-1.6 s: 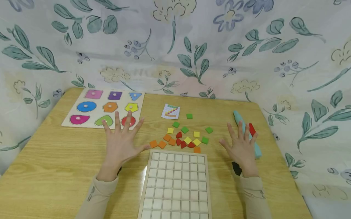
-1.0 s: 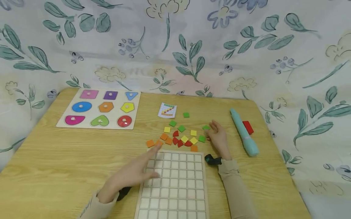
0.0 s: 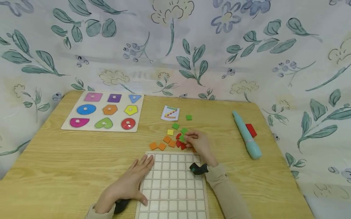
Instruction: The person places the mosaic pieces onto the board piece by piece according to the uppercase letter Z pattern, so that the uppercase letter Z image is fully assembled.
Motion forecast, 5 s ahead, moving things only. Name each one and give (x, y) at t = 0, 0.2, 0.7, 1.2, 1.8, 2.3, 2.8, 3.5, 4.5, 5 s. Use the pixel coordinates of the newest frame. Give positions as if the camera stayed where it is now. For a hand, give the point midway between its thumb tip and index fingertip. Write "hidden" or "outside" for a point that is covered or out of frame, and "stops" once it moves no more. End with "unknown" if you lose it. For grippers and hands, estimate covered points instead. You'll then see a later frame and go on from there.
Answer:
green square tile: (183, 139) (168, 146) (158, 158) stops
green square tile: (204, 141) (204, 141) (204, 141) (204, 142) (202, 142) (203, 142) (194, 139) (166, 158) stops
right hand: (182, 135) (167, 143) (154, 155) (187, 132) (201, 139) (200, 141) (191, 138) (163, 157) (180, 131) (186, 130)

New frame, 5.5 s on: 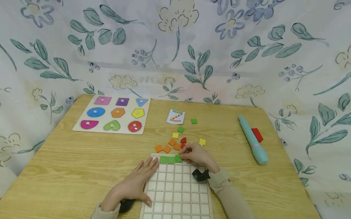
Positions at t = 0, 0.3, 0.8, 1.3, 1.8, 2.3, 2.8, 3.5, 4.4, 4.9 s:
green square tile: (181, 130) (181, 130) (181, 130) (184, 129) (187, 147) (186, 161) stops
green square tile: (194, 121) (194, 121) (194, 121) (194, 121) (194, 121) (194, 121) (194, 121) (195, 124) (195, 159) (194, 161)
right hand: (177, 156) (176, 159) (180, 129) (180, 130) (185, 144) (182, 158) (191, 124) (189, 124) (191, 157) (192, 151)

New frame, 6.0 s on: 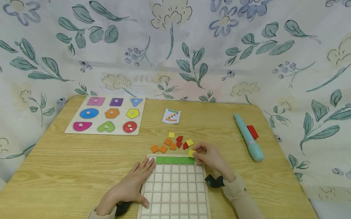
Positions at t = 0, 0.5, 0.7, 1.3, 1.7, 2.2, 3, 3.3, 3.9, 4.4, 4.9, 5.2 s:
yellow square tile: (192, 153) (183, 168) (183, 168) (178, 162) stops
yellow square tile: (202, 145) (202, 145) (202, 145) (202, 145) (208, 146) (179, 169) (170, 170) stops
yellow square tile: (190, 142) (190, 142) (190, 142) (190, 142) (190, 142) (190, 142) (189, 142) (194, 144) (195, 146) (176, 159) (161, 180) (160, 181)
wooden grid board: (175, 190) (175, 190) (175, 190) (175, 190) (175, 190) (174, 188) (170, 181) stops
right hand: (190, 153) (182, 166) (181, 166) (206, 142) (204, 146) (177, 166) (183, 142) (188, 142) (189, 146) (170, 158) (156, 180) (155, 182)

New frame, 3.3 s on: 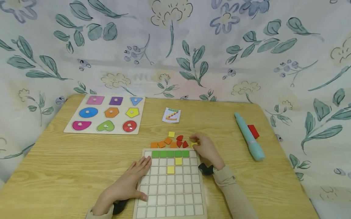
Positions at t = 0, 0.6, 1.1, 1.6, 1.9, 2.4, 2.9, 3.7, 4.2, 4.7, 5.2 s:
yellow square tile: (194, 144) (196, 146) (176, 159) (161, 180) stops
yellow square tile: (172, 134) (172, 134) (172, 134) (172, 134) (172, 134) (172, 134) (170, 133) (169, 136) (171, 142) (177, 149) (150, 186)
right hand: (188, 142) (189, 145) (171, 158) (156, 180) (155, 182) (154, 171) (166, 134) (166, 137) (168, 144) (173, 150) (173, 155)

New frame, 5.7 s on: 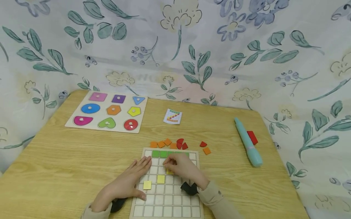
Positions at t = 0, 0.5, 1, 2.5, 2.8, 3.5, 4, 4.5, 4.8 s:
orange square tile: (207, 151) (207, 151) (207, 151) (205, 147) (207, 147) (200, 150) (200, 148) (198, 148) (184, 155)
right hand: (160, 167) (145, 188) (148, 190) (200, 147) (200, 148) (200, 150) (197, 150) (195, 148) (181, 155)

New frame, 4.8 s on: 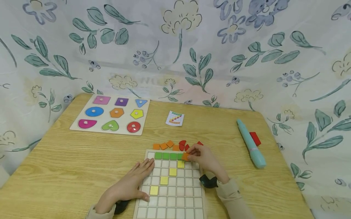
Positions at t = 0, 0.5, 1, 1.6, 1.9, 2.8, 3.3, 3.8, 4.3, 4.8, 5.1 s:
orange square tile: (186, 156) (158, 197) (152, 201) stops
orange square tile: (176, 148) (176, 148) (176, 148) (176, 148) (178, 147) (166, 194) (163, 199) stops
orange square tile: (170, 144) (170, 144) (170, 144) (170, 144) (170, 144) (170, 144) (170, 144) (172, 145) (175, 146) (176, 146) (173, 164)
right hand: (183, 157) (156, 192) (149, 202) (154, 177) (170, 147) (161, 191) (158, 198) unknown

